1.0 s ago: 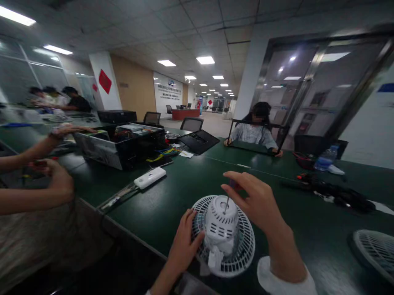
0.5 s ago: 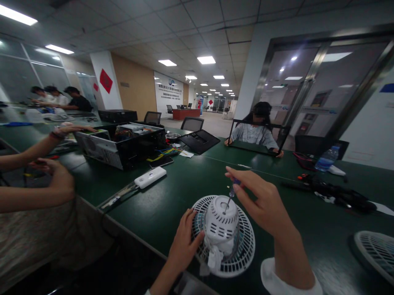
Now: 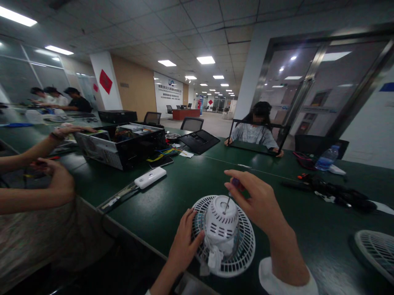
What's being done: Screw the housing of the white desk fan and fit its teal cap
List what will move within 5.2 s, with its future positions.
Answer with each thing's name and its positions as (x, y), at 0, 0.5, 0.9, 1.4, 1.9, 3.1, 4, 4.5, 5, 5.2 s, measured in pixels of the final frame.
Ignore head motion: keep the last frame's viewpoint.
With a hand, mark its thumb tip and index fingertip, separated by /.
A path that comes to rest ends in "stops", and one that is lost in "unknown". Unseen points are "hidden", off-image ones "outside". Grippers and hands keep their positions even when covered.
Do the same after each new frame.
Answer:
right hand: (228, 184)/(223, 174) (229, 184)/(224, 169) (233, 183)/(226, 167) (234, 183)/(224, 172) (230, 185)/(226, 169) (232, 184)/(224, 166) (228, 184)/(225, 171) (229, 185)/(224, 166) (235, 185)/(227, 166) (229, 185)/(226, 175)

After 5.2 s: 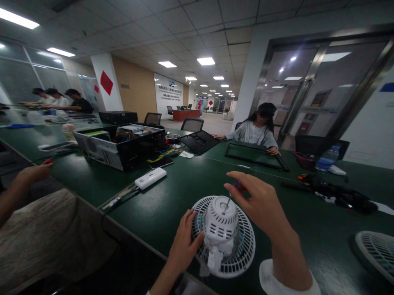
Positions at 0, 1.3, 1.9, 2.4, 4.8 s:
small purple-handled screwdriver: (232, 193) (235, 197) (246, 188) (241, 206) hidden
round teal cap: hidden hidden hidden (279, 229) (222, 207)
left hand: (201, 231)/(197, 213) (196, 256)/(199, 232) (233, 231)/(213, 198) stops
right hand: (228, 186)/(226, 176) (232, 182)/(239, 184) (246, 189)/(248, 191) (284, 226)/(280, 226) (228, 212)/(226, 205)

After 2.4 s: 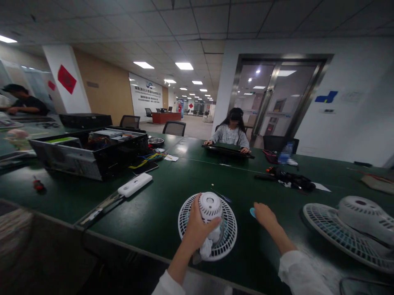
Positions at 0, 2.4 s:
round teal cap: (254, 212) (209, 199)
right hand: (257, 209)/(254, 210) (213, 203)/(211, 197)

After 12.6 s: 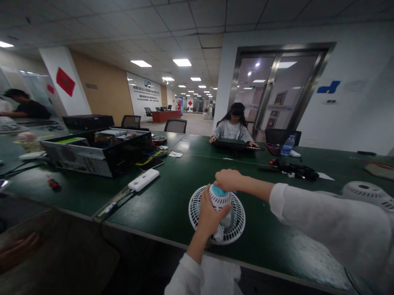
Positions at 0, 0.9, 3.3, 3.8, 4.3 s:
right hand: (215, 184)/(220, 186) (216, 183)/(224, 189) (221, 191)/(218, 188) (224, 188)/(216, 187) (222, 187)/(227, 194)

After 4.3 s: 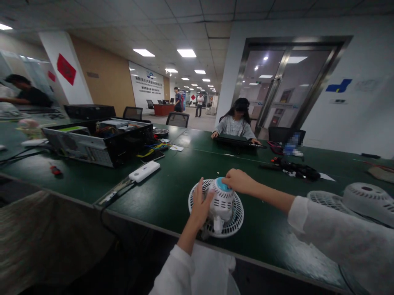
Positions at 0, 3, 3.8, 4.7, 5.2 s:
white desk fan: hidden (297, 208) (298, 204) (287, 195) (289, 194)
right hand: (222, 180)/(226, 188) (321, 219)/(318, 217) (318, 217)/(317, 219) (304, 216)/(308, 212) (303, 207)/(305, 212)

